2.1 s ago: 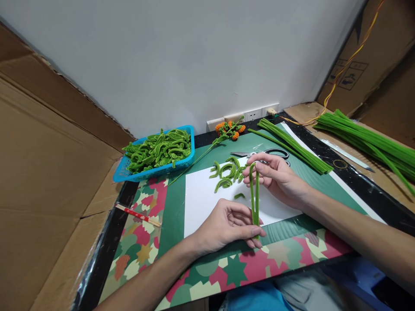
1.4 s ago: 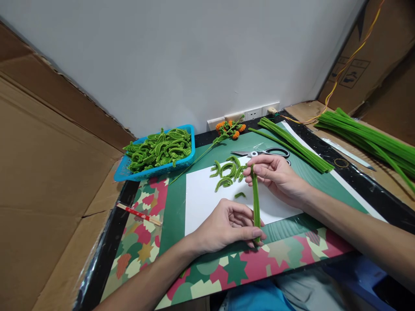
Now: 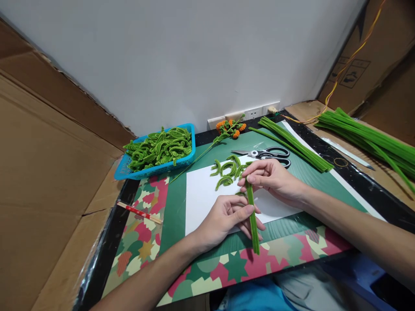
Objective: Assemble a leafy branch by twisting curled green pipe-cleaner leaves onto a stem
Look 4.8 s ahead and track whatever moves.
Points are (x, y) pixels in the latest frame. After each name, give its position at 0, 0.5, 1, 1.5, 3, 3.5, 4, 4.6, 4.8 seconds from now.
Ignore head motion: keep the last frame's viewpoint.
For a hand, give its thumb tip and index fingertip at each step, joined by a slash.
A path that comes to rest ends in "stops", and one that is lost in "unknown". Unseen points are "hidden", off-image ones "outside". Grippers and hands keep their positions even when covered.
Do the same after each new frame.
folded green pipe cleaner: (252, 214) (252, 218) (252, 219) (252, 216) (253, 171) (259, 182) (253, 188) (244, 185) (245, 185)
left hand: (257, 207)/(257, 215) (259, 211)/(255, 220) (260, 212)/(256, 221) (256, 207)/(255, 214) (243, 192)/(250, 206) (233, 186)/(240, 192) (233, 185)/(237, 193) (235, 184)/(232, 189) (237, 185)/(233, 188)
right hand: (246, 180)/(243, 177) (245, 182)/(245, 179) (244, 182)/(245, 180) (243, 178)/(241, 179) (245, 170)/(246, 185) (243, 188)/(244, 187) (242, 199)/(238, 190) (242, 190)/(243, 190) (243, 191)/(244, 190)

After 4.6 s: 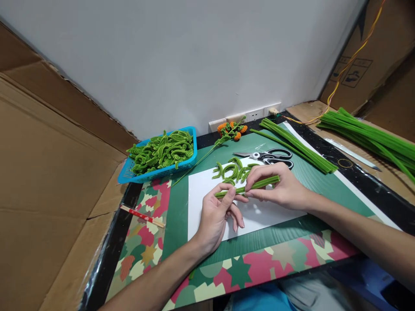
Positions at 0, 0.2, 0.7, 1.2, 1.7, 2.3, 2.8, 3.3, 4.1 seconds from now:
folded green pipe cleaner: (247, 188) (247, 188) (245, 185) (241, 184) (240, 190) (239, 191) (242, 196) (245, 199) (247, 197)
left hand: (237, 187)/(235, 192) (240, 188)/(236, 191) (236, 186)/(231, 196) (233, 186)/(232, 194) (236, 187)/(233, 193) (236, 188)/(233, 196) (241, 192)/(237, 201) (248, 197)/(240, 206) (250, 199)/(245, 201)
right hand: (245, 194)/(246, 193) (245, 194)/(247, 193) (245, 191)/(246, 185) (243, 186)/(249, 194) (246, 195)/(255, 207) (252, 198)/(248, 207) (252, 199)/(253, 205) (250, 204)/(255, 211) (255, 197)/(260, 206)

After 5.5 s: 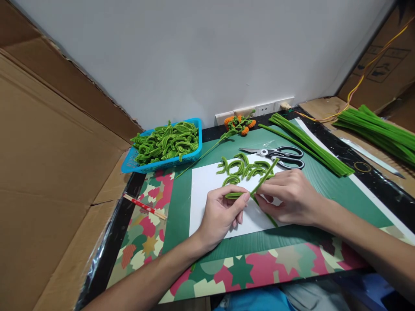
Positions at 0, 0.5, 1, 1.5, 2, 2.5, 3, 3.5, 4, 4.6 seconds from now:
folded green pipe cleaner: (251, 195) (252, 198) (252, 200) (249, 189) (246, 187) (244, 189) (244, 186) (245, 187) (246, 190) (248, 195)
left hand: (252, 194)/(251, 197) (258, 203)/(252, 203) (260, 203)/(255, 208) (252, 188)/(249, 193) (246, 187)/(248, 191) (245, 187)/(242, 193) (246, 186)/(245, 191) (246, 187)/(246, 191) (246, 189)/(245, 193) (249, 194)/(246, 198)
right hand: (261, 195)/(267, 204) (259, 204)/(264, 211) (256, 202)/(267, 209) (254, 188)/(256, 194) (253, 191)/(244, 187) (250, 194)/(239, 187) (251, 189)/(233, 183) (252, 189)/(241, 185) (253, 189)/(246, 189) (257, 194)/(250, 196)

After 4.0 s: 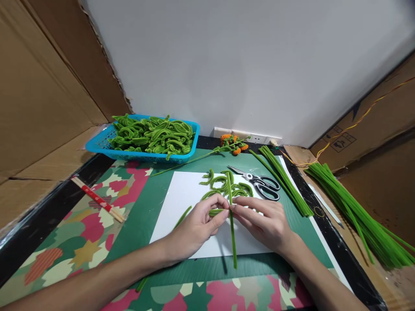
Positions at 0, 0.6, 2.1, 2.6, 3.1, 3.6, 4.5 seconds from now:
folded green pipe cleaner: (230, 210) (231, 216) (231, 219) (231, 211) (232, 218) (232, 224) (226, 200)
left hand: (232, 209)/(227, 213) (233, 215)/(227, 219) (223, 226)/(231, 226) (227, 209)/(228, 213) (227, 218)/(230, 219) (220, 230)/(234, 231) (231, 203)/(224, 205)
right hand: (237, 211)/(232, 210) (239, 217)/(233, 217) (229, 218)/(235, 228) (240, 214)/(231, 211) (241, 221)/(229, 217) (234, 227)/(234, 237) (233, 207)/(228, 208)

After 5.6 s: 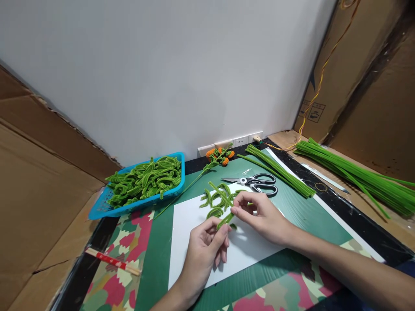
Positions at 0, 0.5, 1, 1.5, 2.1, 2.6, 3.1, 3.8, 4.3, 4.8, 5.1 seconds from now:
folded green pipe cleaner: (231, 214) (235, 215) (240, 212) (239, 208) (235, 213) (230, 224) (235, 228) (242, 228) (243, 226) (244, 221) (243, 225)
left hand: (230, 222)/(228, 235) (225, 232)/(232, 228) (232, 238)/(234, 225) (231, 233)/(232, 245) (212, 218)/(217, 224) (223, 224)/(224, 236) (233, 231)/(232, 236) (236, 237)/(238, 245) (238, 239)/(236, 252) (232, 236)/(238, 240) (235, 237)/(239, 242)
right hand: (230, 209)/(236, 215) (229, 215)/(238, 218) (238, 216)/(241, 216) (239, 205)/(243, 206) (236, 210)/(239, 211) (228, 230)/(233, 230) (227, 242)/(241, 247) (230, 242)/(244, 247) (232, 231)/(255, 243) (231, 223)/(254, 242) (231, 228)/(257, 244)

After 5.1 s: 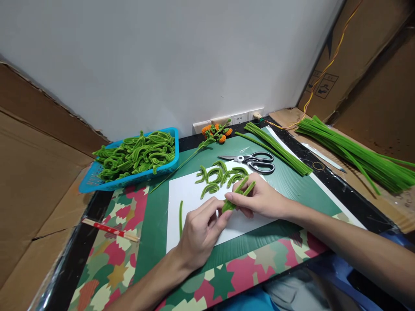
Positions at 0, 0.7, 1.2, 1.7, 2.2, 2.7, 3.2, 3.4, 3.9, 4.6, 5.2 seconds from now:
folded green pipe cleaner: (235, 200) (223, 194) (227, 199) (225, 201) (220, 204) (218, 201) (216, 201) (216, 200) (218, 201) stops
left hand: (227, 210)/(230, 215) (225, 199)/(222, 207) (232, 204)/(228, 204) (230, 204)/(228, 210) (222, 198)/(221, 209) (220, 198)/(221, 207) (218, 197)/(220, 205) (217, 197)/(218, 205) (221, 197)/(221, 205) (221, 200)/(217, 211) (226, 202)/(222, 214)
right hand: (222, 202)/(248, 217) (226, 192)/(227, 189) (228, 187)/(225, 187) (230, 189)/(219, 180) (231, 201)/(223, 206) (225, 197)/(220, 193) (223, 196)/(228, 193) (223, 196)/(224, 199) (224, 197)/(223, 198) (224, 201)/(226, 207) (229, 197)/(228, 201)

